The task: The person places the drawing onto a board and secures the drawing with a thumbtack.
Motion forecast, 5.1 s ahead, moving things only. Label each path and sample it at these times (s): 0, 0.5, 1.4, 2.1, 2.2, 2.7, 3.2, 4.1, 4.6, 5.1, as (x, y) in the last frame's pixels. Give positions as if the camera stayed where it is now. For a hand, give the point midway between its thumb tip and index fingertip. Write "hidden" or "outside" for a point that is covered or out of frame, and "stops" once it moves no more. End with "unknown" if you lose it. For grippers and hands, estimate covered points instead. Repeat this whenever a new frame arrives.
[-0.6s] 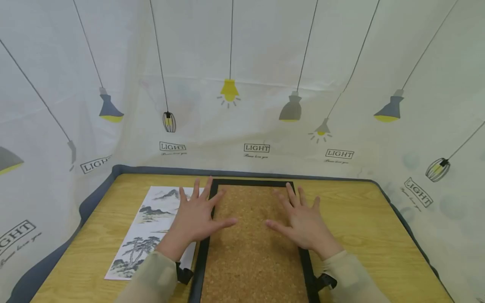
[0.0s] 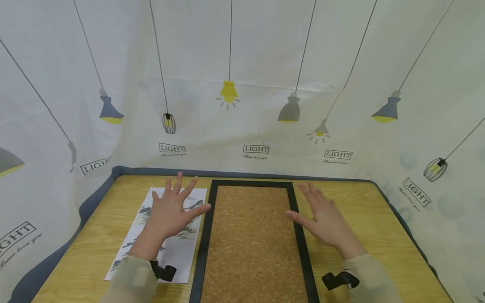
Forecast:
ink landscape drawing on white paper: (163, 231) (163, 231) (163, 231) (163, 231) (163, 231) (162, 230) (159, 226) (165, 206) (196, 208) (225, 218)
small thumbtack: hidden hidden (319, 236) (320, 236) (320, 235) (319, 236) (321, 232) (323, 219) (323, 213) (312, 205)
left hand: (205, 189) (190, 189) (147, 210) (141, 230) (142, 231) (140, 231) (134, 224) (141, 210) (170, 210) (198, 216)
right hand: (292, 195) (305, 195) (316, 213) (316, 231) (316, 232) (315, 232) (318, 229) (321, 215) (320, 210) (311, 201)

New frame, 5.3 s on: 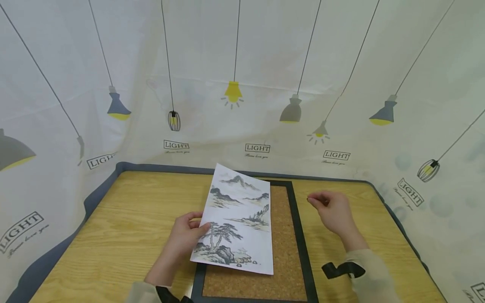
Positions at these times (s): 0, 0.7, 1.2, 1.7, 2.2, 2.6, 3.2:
ink landscape drawing on white paper: (238, 220) (253, 228) stops
small thumbtack: (308, 199) (299, 193) (284, 188) (265, 186) (253, 188) stops
left hand: (211, 216) (227, 223) (231, 224) (229, 224) (225, 224) stops
right hand: (306, 196) (299, 191) (284, 187) (265, 185) (253, 186) stops

